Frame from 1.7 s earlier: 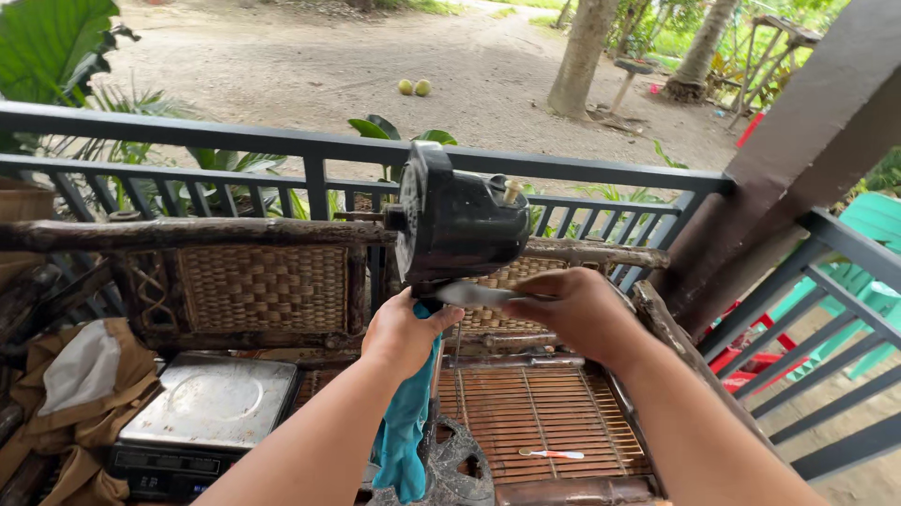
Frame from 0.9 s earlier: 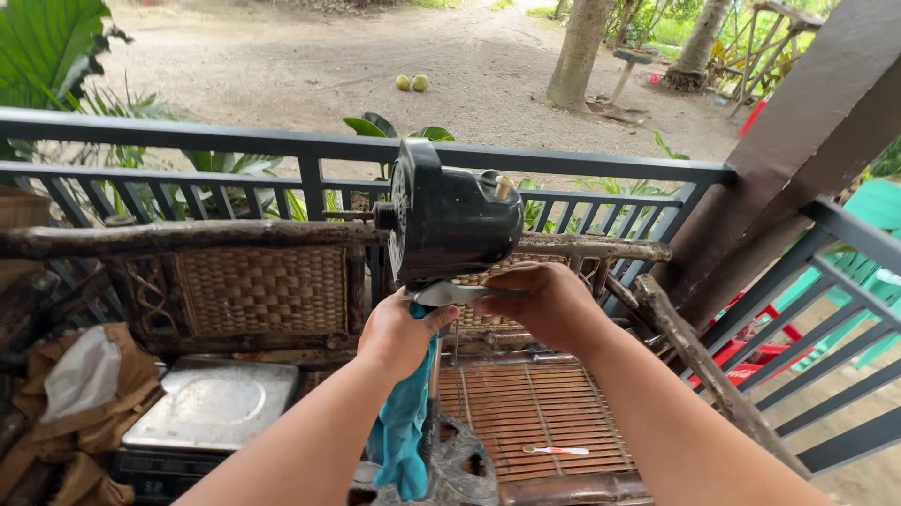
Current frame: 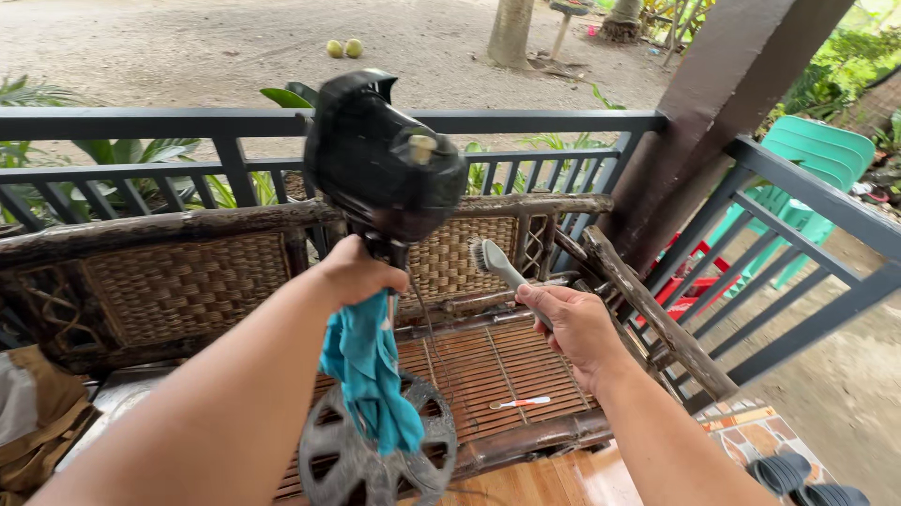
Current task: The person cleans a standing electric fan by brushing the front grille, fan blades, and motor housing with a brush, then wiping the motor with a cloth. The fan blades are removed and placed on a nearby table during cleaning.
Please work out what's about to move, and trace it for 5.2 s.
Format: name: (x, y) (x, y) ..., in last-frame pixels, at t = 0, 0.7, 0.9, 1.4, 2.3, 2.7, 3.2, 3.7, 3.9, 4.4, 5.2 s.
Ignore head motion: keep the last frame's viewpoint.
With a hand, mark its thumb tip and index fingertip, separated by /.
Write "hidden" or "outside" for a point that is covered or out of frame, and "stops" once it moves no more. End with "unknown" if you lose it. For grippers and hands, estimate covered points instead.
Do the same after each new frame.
black standing fan: (387, 176) (368, 168) (360, 159) (385, 163) (390, 173) (374, 192) (378, 173) (375, 152) (380, 174) (383, 171) (388, 176)
gray cleaning brush: (507, 271) (466, 180) (415, 217) (459, 157) (441, 196) (408, 205) (459, 224) (409, 211) (455, 214) (412, 251) (431, 250)
teal cloth: (369, 365) (341, 322) (368, 319) (356, 310) (352, 306) (345, 309) (339, 314) (337, 314) (334, 313) (333, 322) (339, 324)
left hand: (402, 287)/(392, 275) (308, 133)/(295, 166) (349, 99)/(321, 160) (375, 112)/(259, 120) (387, 142)/(368, 129) (379, 146)/(363, 145) (365, 138)/(366, 128) (361, 140)/(368, 131) (369, 146)/(369, 133) (381, 163)/(366, 132) (386, 166)/(367, 132)
right hand: (526, 291)/(519, 303) (485, 220)/(473, 226) (442, 233)/(433, 233) (477, 186)/(455, 199) (460, 204)/(437, 224) (431, 246)/(434, 226) (455, 257)/(470, 220) (434, 252)/(443, 208) (470, 240)/(479, 219) (417, 293)/(401, 299) (442, 282)/(428, 288)

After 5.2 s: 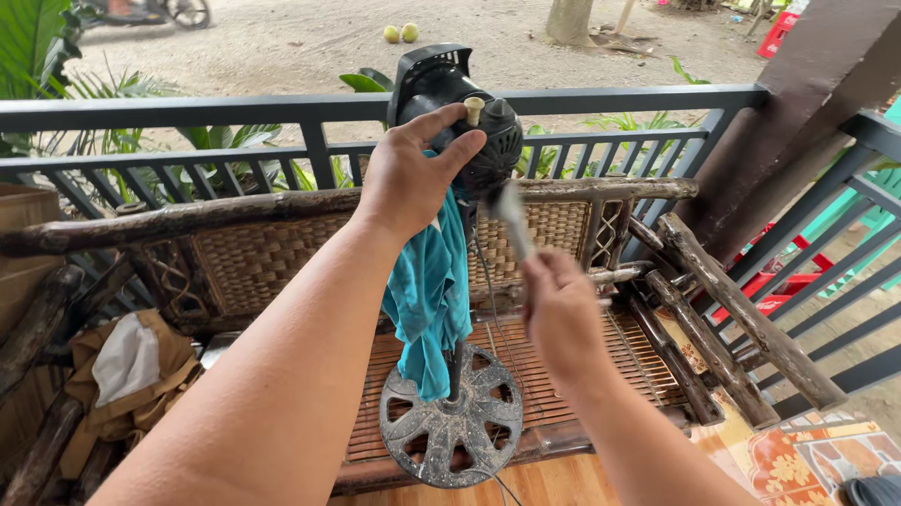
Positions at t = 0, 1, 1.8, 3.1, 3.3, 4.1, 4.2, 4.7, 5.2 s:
black standing fan: (481, 155) (473, 135) (461, 125) (444, 110) (453, 125) (443, 124) (448, 126) stops
gray cleaning brush: (517, 229) (511, 207) (528, 146) (498, 135) (513, 115) (510, 141) (507, 168) (530, 173) (528, 172)
teal cloth: (429, 295) (458, 280) (472, 266) (474, 279) stops
left hand: (483, 144)/(462, 111) (487, 151)/(434, 105) (469, 144)/(411, 103) (462, 151)/(402, 110) (468, 147)/(409, 103) (462, 149)/(400, 109) (463, 147)/(403, 106) (465, 147)/(405, 106) (444, 135)/(406, 108)
right hand: (528, 260)/(511, 266) (533, 234)/(527, 240) (532, 182)/(518, 195) (524, 158)/(508, 171) (530, 143)/(512, 158) (540, 176)/(523, 181) (536, 188)/(524, 192) (544, 192)/(531, 189) (543, 196)/(532, 175)

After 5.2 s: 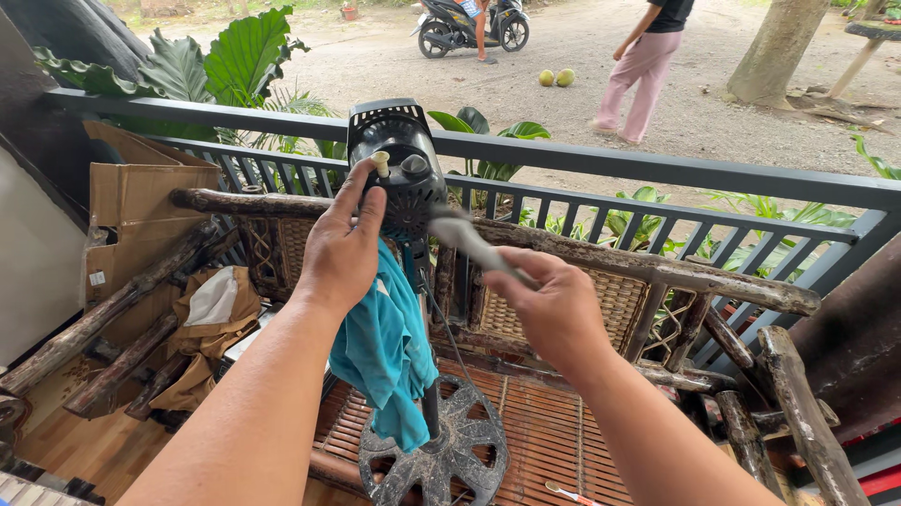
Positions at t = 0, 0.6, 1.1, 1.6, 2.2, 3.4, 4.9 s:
black standing fan: (408, 186) (399, 192) (401, 192) (404, 190) (403, 195) (342, 183) (329, 179)
gray cleaning brush: (474, 246) (452, 271) (424, 287) (439, 266) (480, 268) (395, 231) (378, 212)
teal cloth: (386, 343) (381, 351) (382, 347) (384, 343) (384, 343) (343, 337) (329, 344)
left hand: (381, 193)/(368, 161) (366, 194)/(359, 165) (380, 196)/(362, 155) (376, 193)/(364, 154) (377, 200)/(360, 161) (366, 224)/(292, 170) (342, 226)/(272, 168)
right hand: (479, 276)/(485, 249) (462, 291)/(467, 273) (446, 318)/(444, 302) (467, 298)/(464, 287) (493, 277)/(478, 289) (413, 244)/(405, 225) (392, 228)/(380, 220)

